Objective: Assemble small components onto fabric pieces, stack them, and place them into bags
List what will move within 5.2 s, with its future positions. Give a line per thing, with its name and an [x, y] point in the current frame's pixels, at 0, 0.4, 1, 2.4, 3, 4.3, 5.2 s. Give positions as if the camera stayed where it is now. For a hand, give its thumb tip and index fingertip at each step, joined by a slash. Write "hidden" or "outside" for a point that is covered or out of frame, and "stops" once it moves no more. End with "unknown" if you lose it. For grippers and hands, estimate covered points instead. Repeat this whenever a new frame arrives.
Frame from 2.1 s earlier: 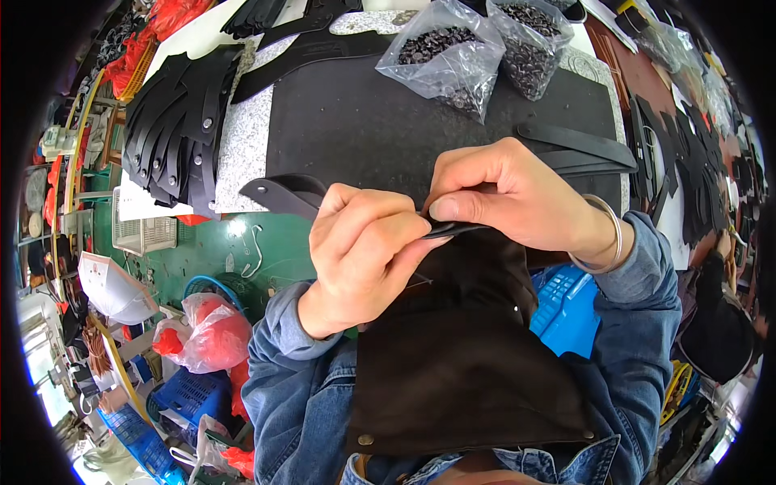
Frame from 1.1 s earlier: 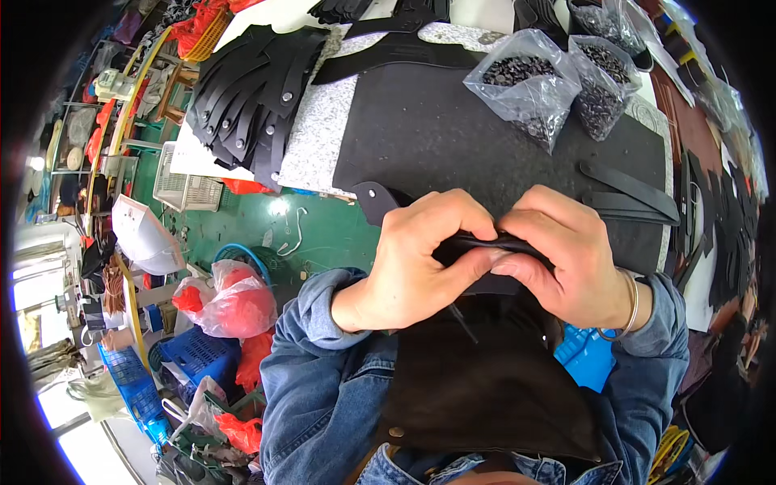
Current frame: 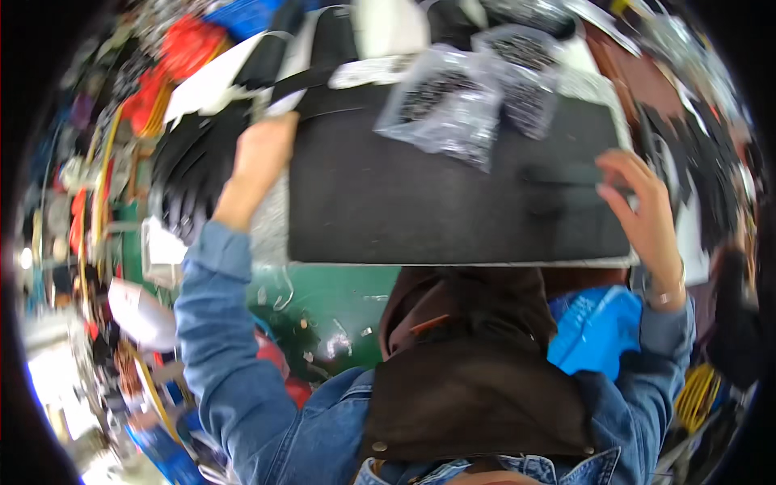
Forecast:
black T-shaped leather piece: [318, 103] [385, 125] [500, 220] [504, 218] [481, 253] [481, 248] [450, 277]
black leather strap: [567, 175] [587, 179] [540, 231] [534, 218] [466, 270] [501, 238] [458, 293]
left hand: [288, 131]/[293, 117] [366, 189]/[386, 156] [403, 275]/[424, 259] [430, 277]/[451, 262] [441, 246]/[442, 226] [448, 295]/[453, 274] [452, 274]/[438, 276]
right hand: [606, 195]/[606, 168] [606, 183]/[605, 165] [603, 206]/[609, 200] [512, 44]/[512, 41] [515, 209]/[506, 191] [431, 103]/[423, 96] [447, 253]/[449, 247]

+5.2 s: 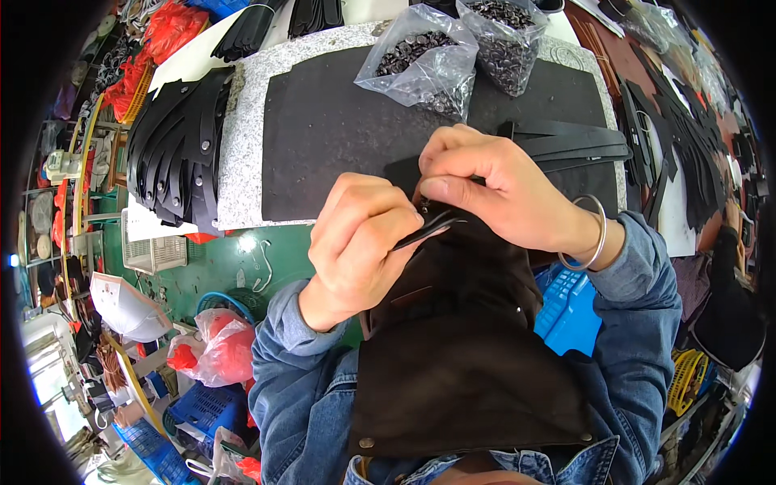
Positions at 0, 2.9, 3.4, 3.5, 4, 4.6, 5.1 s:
black T-shaped leather piece: [427, 216] [404, 198] [373, 227] [377, 234] [418, 230] [428, 258] [380, 328]
black leather strap: [436, 227] [404, 181] [360, 208] [364, 216] [427, 232] [436, 243] [365, 310]
left hand: [429, 221]/[414, 213] [414, 216]/[380, 207] [372, 216]/[358, 206] [380, 222]/[362, 206] [421, 240]/[401, 222] [435, 252]/[422, 239] [364, 333]/[338, 318]
right hand: [424, 192]/[426, 189] [438, 190]/[456, 179] [414, 67]/[406, 60] [412, 56]/[405, 49] [416, 205]/[417, 203] [442, 274]/[448, 234] [424, 285]/[399, 276]

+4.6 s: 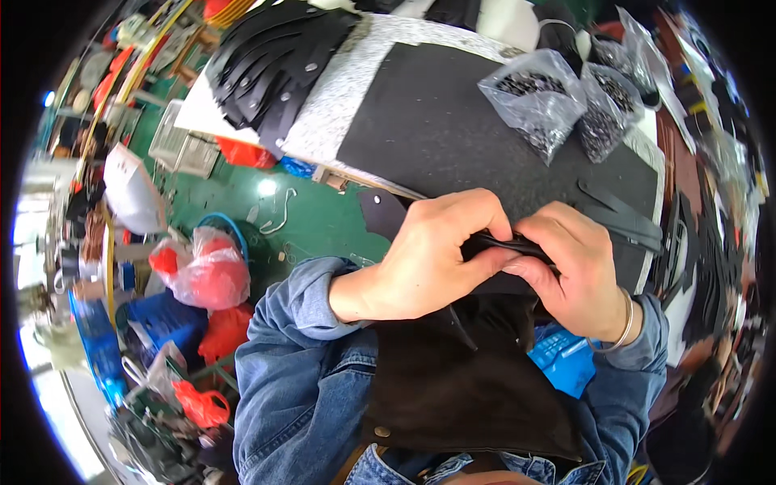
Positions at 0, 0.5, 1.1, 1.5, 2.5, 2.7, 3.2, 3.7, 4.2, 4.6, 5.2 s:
black T-shaped leather piece: [491, 252] [414, 300] [194, 89] [278, 46] hidden hidden hidden hidden hidden hidden hidden
black leather strap: [503, 242] [409, 277] [199, 80] hidden hidden hidden hidden hidden hidden hidden hidden
red plastic bag: [164, 259] [164, 259] [164, 259] [164, 259] [150, 270] [174, 243] [270, 212] [292, 220] [265, 207] stops
left hand: [494, 252]/[494, 235] [389, 301]/[374, 276] [280, 305]/[248, 292] [302, 274]/[292, 266] [144, 279]/[146, 278] [194, 253]/[193, 246] [274, 266]/[263, 280] [275, 241]/[278, 251] [191, 169]/[198, 166] [249, 39]/[268, 48] [245, 47]/[269, 58]
right hand: [499, 270]/[519, 239] [479, 273]/[468, 255] [219, 37]/[194, 47] [293, 19]/[283, 8] [223, 232]/[225, 229] [191, 232]/[203, 225] [272, 157]/[275, 149] [327, 221]/[332, 216] [184, 178]/[185, 171] [332, 61]/[383, 79] [311, 66]/[380, 61]

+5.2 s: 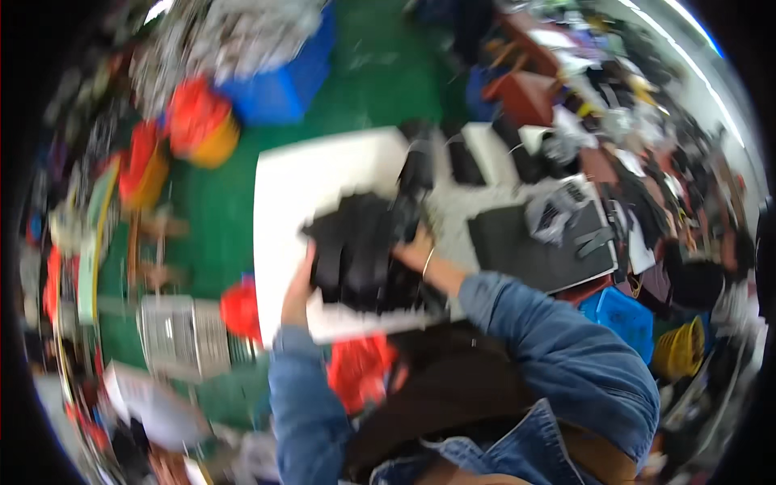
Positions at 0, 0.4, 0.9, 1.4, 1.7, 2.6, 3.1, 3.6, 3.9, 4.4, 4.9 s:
stack of black riveted leather pieces: [366, 252] [375, 245] [347, 375] [359, 375] [340, 366] [350, 355] stops
red plastic bag: [361, 370] [361, 370] [361, 370] [361, 370] [361, 370] [357, 369] [364, 362] [385, 357] [368, 359] [347, 364] [352, 362]
left hand: [309, 247]/[321, 248] [351, 257]/[346, 250] [372, 415]/[361, 391] [373, 385]/[380, 379] [351, 372]/[356, 368] [397, 383]/[398, 382] [393, 373]/[390, 375] [411, 375]/[409, 372] [350, 373]/[337, 378] [325, 390]/[323, 389] [324, 381]/[326, 385]
right hand: [386, 248]/[424, 223] [401, 245]/[418, 221] [398, 360]/[377, 347] [362, 363]/[373, 363] [348, 352]/[355, 347] [356, 345]/[366, 329] [376, 338]/[374, 335] [415, 324]/[417, 323] [418, 338]/[417, 338] [370, 360]/[366, 355] [350, 340]/[353, 333]

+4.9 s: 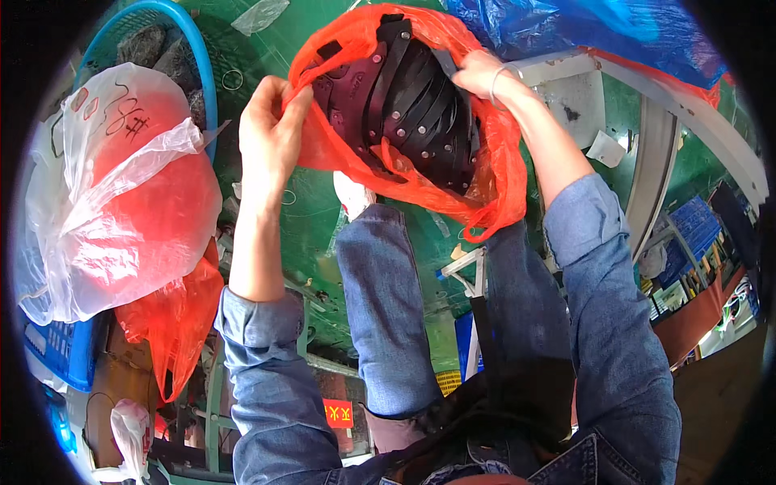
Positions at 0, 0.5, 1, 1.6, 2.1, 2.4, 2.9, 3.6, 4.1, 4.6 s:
red plastic bag: [406, 121] [395, 133] [416, 137] [552, 367] stops
bundle of black straps: hidden hidden hidden [721, 384] [721, 384] [721, 384] [728, 376] [731, 398] [639, 454] [624, 433]
white elastic band: hidden hidden hidden hidden hidden hidden hidden [733, 389] [633, 450] [616, 442]
white elastic band: hidden hidden hidden hidden [714, 410] [714, 410] [714, 410] [722, 418] [641, 463] [624, 438]
left hand: [300, 87]/[291, 101] [216, 215]/[215, 205] [328, 307]/[232, 308] [623, 456]/[643, 459] [627, 438]/[648, 433] [636, 444]/[649, 438] unknown
right hand: [444, 75]/[454, 71] [489, 119]/[514, 91] [505, 171]/[560, 145] [599, 455]/[612, 466] [604, 433]/[615, 436] [603, 435]/[614, 437] [594, 434]/[608, 437] [594, 432]/[607, 437] [613, 470]/[620, 471] [623, 443]/[625, 441]

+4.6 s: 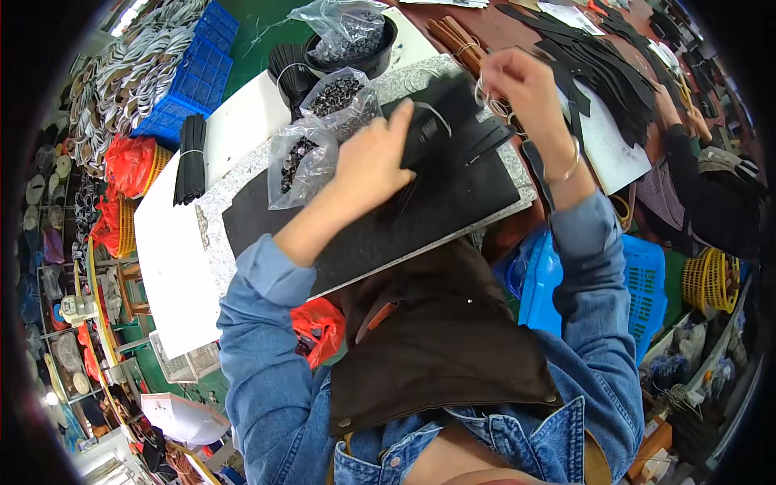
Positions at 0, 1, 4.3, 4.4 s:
bundle of black straps: [418, 136] [430, 141] [442, 135] [442, 135]
white elastic band: [435, 115] [441, 135] [492, 94] [497, 87]
left hand: [410, 174]/[404, 107] [418, 198]/[420, 123] [408, 215]/[415, 156] [411, 220]/[421, 159]
right hand: [479, 72]/[475, 68] [427, 65]/[424, 60] [478, 101]/[482, 76] [494, 103]/[498, 79]

